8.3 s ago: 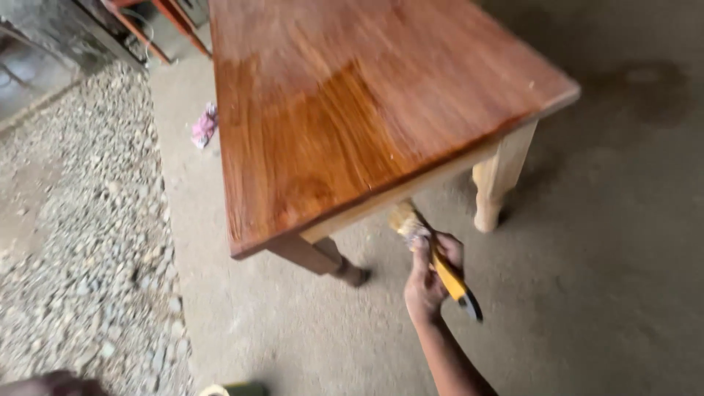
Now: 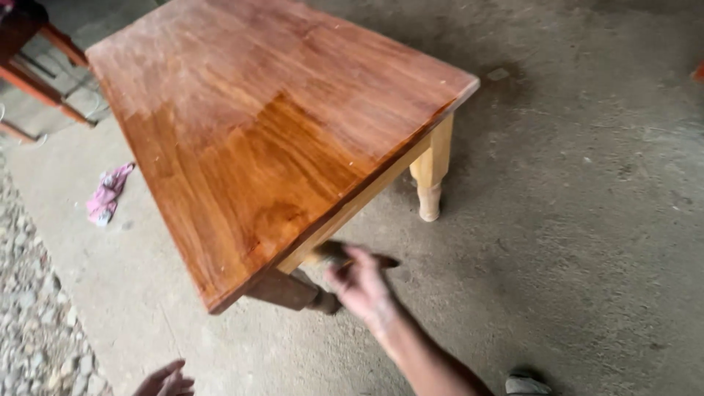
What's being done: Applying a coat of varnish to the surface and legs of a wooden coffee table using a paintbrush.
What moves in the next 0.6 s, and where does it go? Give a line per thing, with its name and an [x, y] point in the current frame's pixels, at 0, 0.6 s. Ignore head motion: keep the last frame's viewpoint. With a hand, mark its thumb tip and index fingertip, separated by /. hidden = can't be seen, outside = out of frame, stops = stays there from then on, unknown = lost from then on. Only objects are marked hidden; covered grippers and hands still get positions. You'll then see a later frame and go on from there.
yellow-handled paintbrush: [350, 257] [412, 246]
right hand: [348, 241]/[334, 237] [395, 227]/[406, 230]

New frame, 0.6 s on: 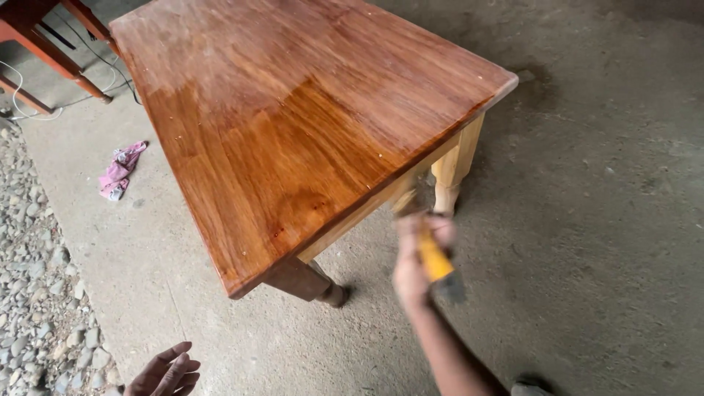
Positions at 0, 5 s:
yellow-handled paintbrush: [427, 244] [491, 158]
left hand: [185, 358]/[188, 351] [182, 348]/[207, 349]
right hand: [412, 223]/[421, 228] [481, 134]/[481, 132]

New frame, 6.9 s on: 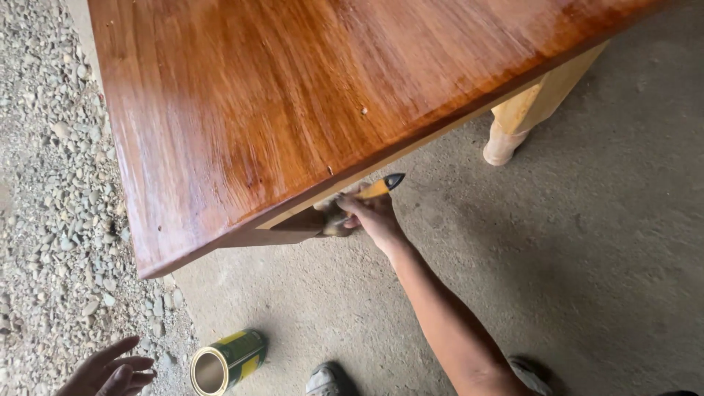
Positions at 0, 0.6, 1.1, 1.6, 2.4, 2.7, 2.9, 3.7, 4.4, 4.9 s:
yellow-handled paintbrush: [359, 197] [352, 200] [346, 194] [379, 222] [364, 194] [369, 199] [362, 209] [387, 211] [285, 270] [215, 288]
left hand: [127, 355]/[129, 341] [127, 350]/[129, 336] [113, 371]/[114, 360] [128, 357]/[124, 345] [118, 368]/[115, 352] [111, 363]/[112, 341] [121, 346]/[125, 321] outside outside outside
right hand: [341, 202]/[345, 201] [339, 196]/[341, 197] [337, 201]/[338, 195] [364, 222]/[370, 222] [353, 198]/[358, 196] [350, 205]/[353, 205] [349, 203]/[354, 204] [375, 197]/[382, 198] [280, 265]/[273, 255] [208, 262]/[192, 253]

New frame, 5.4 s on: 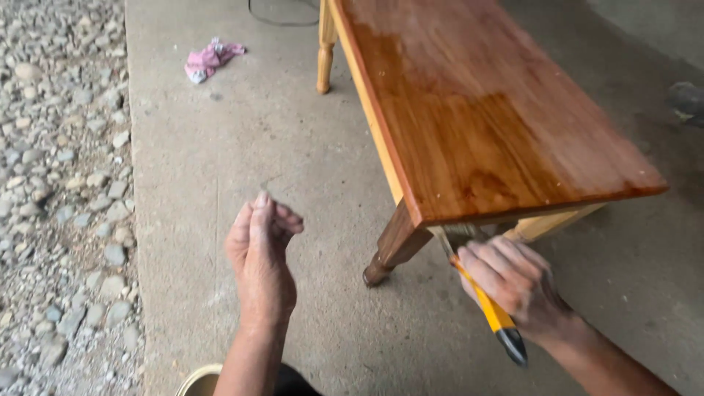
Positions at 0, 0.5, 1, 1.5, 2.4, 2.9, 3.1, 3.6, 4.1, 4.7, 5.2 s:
yellow-handled paintbrush: [475, 288] [514, 256] [561, 283] [541, 303] [484, 249] [422, 280] [446, 260] [409, 295] [434, 294] [533, 231] [471, 151]
wooden coffee table: [484, 110] [484, 110] [484, 110] [441, 108] [350, 100] [336, 55] stops
left hand: [259, 201]/[281, 216] [304, 203]/[321, 216] [430, 293]/[434, 284] [491, 238]/[473, 216] [171, 178]/[206, 188] outside [79, 289]/[74, 258] [87, 311]/[106, 330] [236, 266]/[242, 270] [182, 278]/[144, 260] [182, 265]/[173, 253]
right hand: [463, 272]/[466, 257] [498, 265]/[499, 255] [547, 296]/[552, 283] [535, 290]/[534, 296] [494, 245]/[479, 248] [415, 270]/[413, 274] [437, 251]/[431, 254] [403, 281]/[400, 285] [424, 282]/[419, 285] [502, 219]/[498, 222] [441, 158]/[446, 161]

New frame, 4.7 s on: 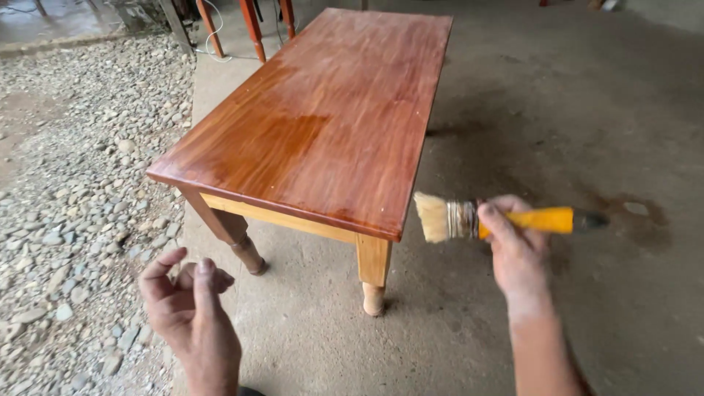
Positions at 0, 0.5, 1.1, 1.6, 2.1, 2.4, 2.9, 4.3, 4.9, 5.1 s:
yellow-handled paintbrush: [506, 220] [438, 158] [414, 170] [396, 200] [414, 160] [426, 138] [426, 162] [397, 126] [410, 144] [410, 162]
left hand: [206, 263]/[184, 252] [207, 256]/[202, 248] [199, 255]/[225, 256] [193, 253]/[215, 249] [197, 253]/[213, 250] [199, 256]/[213, 253] [189, 256]/[204, 252] [185, 261]/[202, 257] [205, 258]/[216, 255] [220, 253]/[230, 250]
right hand: [474, 212]/[475, 216] [413, 168]/[420, 170] [400, 176]/[409, 180] [385, 201]/[399, 206] [397, 164]/[407, 169] [411, 142]/[426, 153] [392, 175]/[400, 185] [382, 131]/[396, 132] [397, 157]/[404, 149] [400, 171]/[404, 163]

